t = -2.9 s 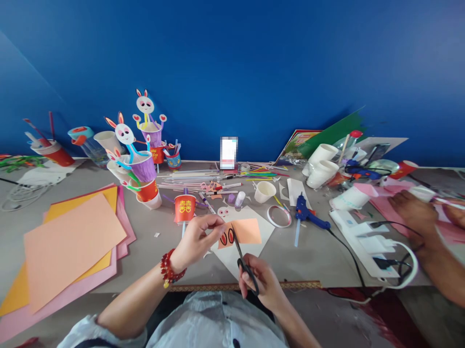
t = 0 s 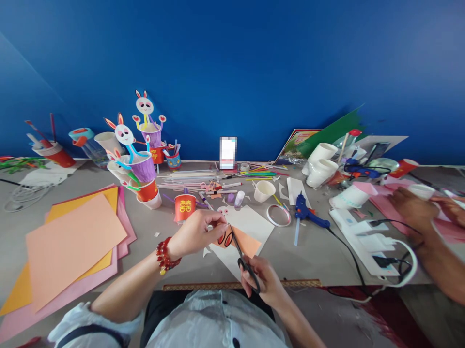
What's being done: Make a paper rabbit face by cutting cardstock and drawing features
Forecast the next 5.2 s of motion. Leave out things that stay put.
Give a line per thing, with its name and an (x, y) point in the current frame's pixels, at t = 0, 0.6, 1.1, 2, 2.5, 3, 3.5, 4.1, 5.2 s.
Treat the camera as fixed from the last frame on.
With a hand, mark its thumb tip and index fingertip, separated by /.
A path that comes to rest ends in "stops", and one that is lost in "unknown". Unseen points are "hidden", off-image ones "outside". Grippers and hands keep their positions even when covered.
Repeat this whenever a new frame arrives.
peach cardstock strip with drawn rabbit ears: (239, 240) (245, 233) (246, 232) (249, 234) (251, 236) (251, 237) (251, 239) (252, 237) (251, 233)
left hand: (225, 226)/(223, 235) (226, 232)/(226, 236) (227, 234)/(226, 240) (233, 234)/(231, 241) stops

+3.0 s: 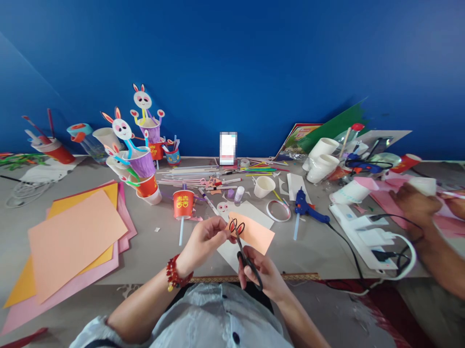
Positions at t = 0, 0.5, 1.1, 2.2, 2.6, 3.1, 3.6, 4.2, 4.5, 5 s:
peach cardstock strip with drawn rabbit ears: (250, 231) (250, 233) (251, 231) (250, 227) (249, 225) (246, 221) (246, 220) stops

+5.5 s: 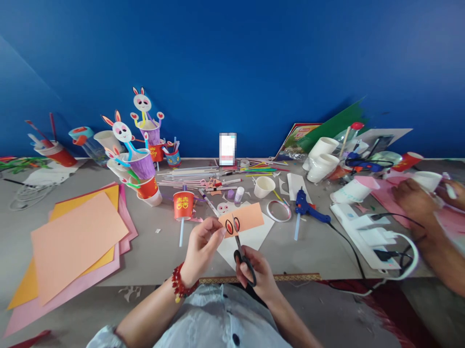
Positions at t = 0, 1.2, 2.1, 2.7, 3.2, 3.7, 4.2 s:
left hand: (224, 227)/(223, 236) (220, 224)/(221, 232) (222, 226)/(223, 236) (225, 228)/(229, 236) stops

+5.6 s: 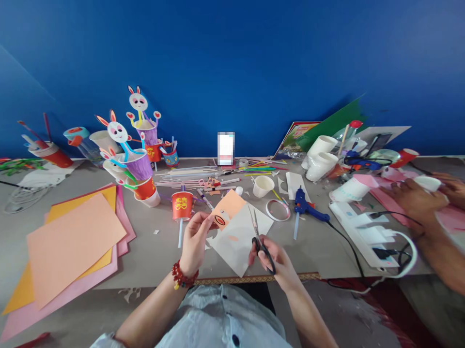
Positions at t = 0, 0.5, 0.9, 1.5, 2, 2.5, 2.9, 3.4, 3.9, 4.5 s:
black-handled scissors: (259, 242) (240, 252) (239, 254) (239, 252) (239, 252) (240, 252) stops
peach cardstock strip with drawn rabbit ears: (227, 210) (229, 214) (232, 213) (235, 214) (235, 215) (235, 215) (236, 214) (237, 214) stops
left hand: (213, 216)/(214, 222) (215, 220)/(216, 227) (217, 222)/(218, 229) (219, 223)/(221, 231) (219, 223)/(222, 231) (219, 223)/(221, 230) (219, 223)/(220, 230) (218, 223)/(220, 230) (218, 222)/(220, 229) (221, 220)/(222, 229)
right hand: (257, 250)/(255, 252) (240, 263)/(241, 268) (237, 263)/(237, 269) (239, 261)/(236, 265) (239, 260)/(238, 266) (240, 261)/(238, 267) (242, 263)/(236, 268) (243, 263)/(239, 269) (242, 263)/(241, 270) (243, 264)/(244, 271)

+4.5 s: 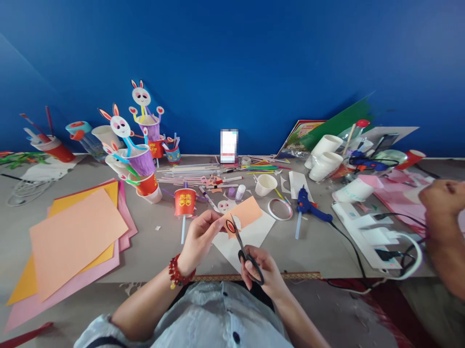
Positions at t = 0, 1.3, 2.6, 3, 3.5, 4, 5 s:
black-handled scissors: (243, 252) (243, 252) (245, 255) (246, 253) (248, 253) (247, 248) (256, 230)
peach cardstock strip with drawn rabbit ears: (241, 215) (244, 217) (246, 228) (247, 230) (250, 233) (245, 229) (237, 212)
left hand: (223, 218)/(224, 226) (225, 216)/(224, 226) (230, 222)/(226, 230) (231, 222)/(228, 230) (232, 222)/(230, 231) (231, 218)/(227, 225) (228, 218)/(228, 225)
right hand: (245, 262)/(246, 269) (244, 263)/(245, 270) (245, 265)/(248, 269) (245, 265)/(250, 270) (246, 264)/(252, 269) (244, 254)/(253, 261) (239, 232)/(245, 228)

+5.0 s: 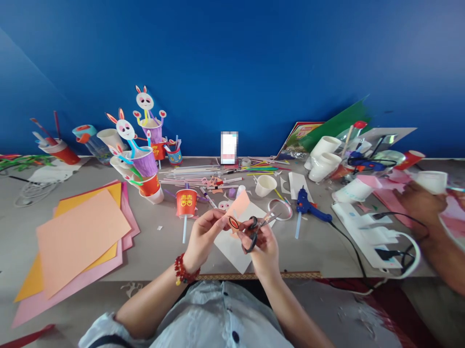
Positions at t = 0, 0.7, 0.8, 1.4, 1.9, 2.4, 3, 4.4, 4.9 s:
black-handled scissors: (256, 228) (263, 228) (262, 229) (253, 223) (249, 221) (245, 222) (236, 253) (238, 239) (238, 239)
peach cardstock strip with drawn rabbit ears: (237, 211) (236, 212) (235, 212) (228, 232) (227, 232) (227, 232) (225, 209) (232, 213) (232, 214)
left hand: (228, 217)/(229, 223) (226, 219)/(226, 210) (227, 219)/(231, 217) (228, 233)/(231, 238) (229, 231)/(231, 237) (226, 232)/(228, 237) (220, 209)/(221, 214) (230, 216)/(230, 223) (229, 216)/(231, 223)
right hand: (239, 230)/(245, 227) (246, 229)/(253, 225) (245, 231)/(251, 227) (240, 227)/(243, 220) (240, 226)/(240, 218) (236, 226)/(237, 218) (233, 271)/(231, 273) (233, 246)/(231, 251) (234, 246)/(231, 252)

